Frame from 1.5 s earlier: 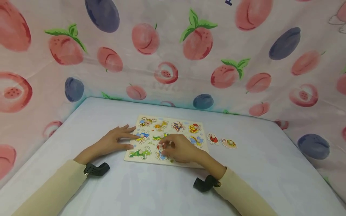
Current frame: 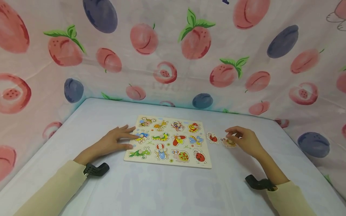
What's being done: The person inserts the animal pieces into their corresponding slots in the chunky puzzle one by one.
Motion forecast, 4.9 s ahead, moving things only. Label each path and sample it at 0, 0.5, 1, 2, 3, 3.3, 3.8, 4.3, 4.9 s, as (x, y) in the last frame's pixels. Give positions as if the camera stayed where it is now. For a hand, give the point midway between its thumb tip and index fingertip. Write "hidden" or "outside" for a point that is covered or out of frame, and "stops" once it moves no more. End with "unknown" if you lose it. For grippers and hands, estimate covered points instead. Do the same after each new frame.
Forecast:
snail puzzle piece: (229, 143) (229, 143) (229, 143) (228, 143) (227, 139) (222, 140) (212, 143) (204, 145) (193, 148)
right hand: (226, 134) (230, 139) (229, 141) (230, 140) (227, 137) (223, 138) (212, 142) (206, 144) (193, 147)

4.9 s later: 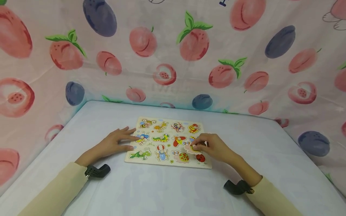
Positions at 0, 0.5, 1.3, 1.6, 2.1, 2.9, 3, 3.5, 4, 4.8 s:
snail puzzle piece: (193, 148) (184, 153) (181, 157) stops
right hand: (193, 147) (185, 152) (182, 156) (182, 157) (182, 157) (181, 157) (181, 158) (180, 157) (181, 156) (196, 141)

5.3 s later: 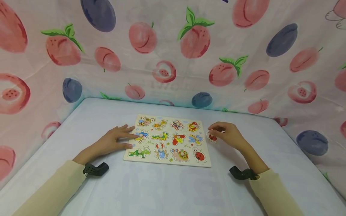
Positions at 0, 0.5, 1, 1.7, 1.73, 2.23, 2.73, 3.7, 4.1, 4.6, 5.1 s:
red ladybug puzzle piece: (212, 137) (212, 137) (212, 137) (212, 137) (212, 137) (212, 137) (212, 137) (213, 137) (212, 137) (210, 137) (207, 143)
right hand: (209, 131) (213, 133) (213, 135) (212, 135) (212, 135) (212, 135) (212, 135) (213, 135) (212, 135) (209, 135) (205, 141)

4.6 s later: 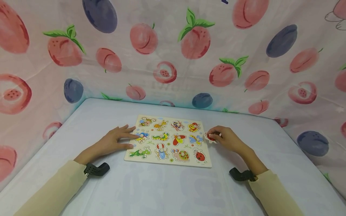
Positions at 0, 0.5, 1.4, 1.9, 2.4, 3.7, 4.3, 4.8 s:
red ladybug puzzle piece: (211, 137) (208, 143) (200, 153) stops
right hand: (209, 136) (206, 142) (199, 151) (199, 153) stops

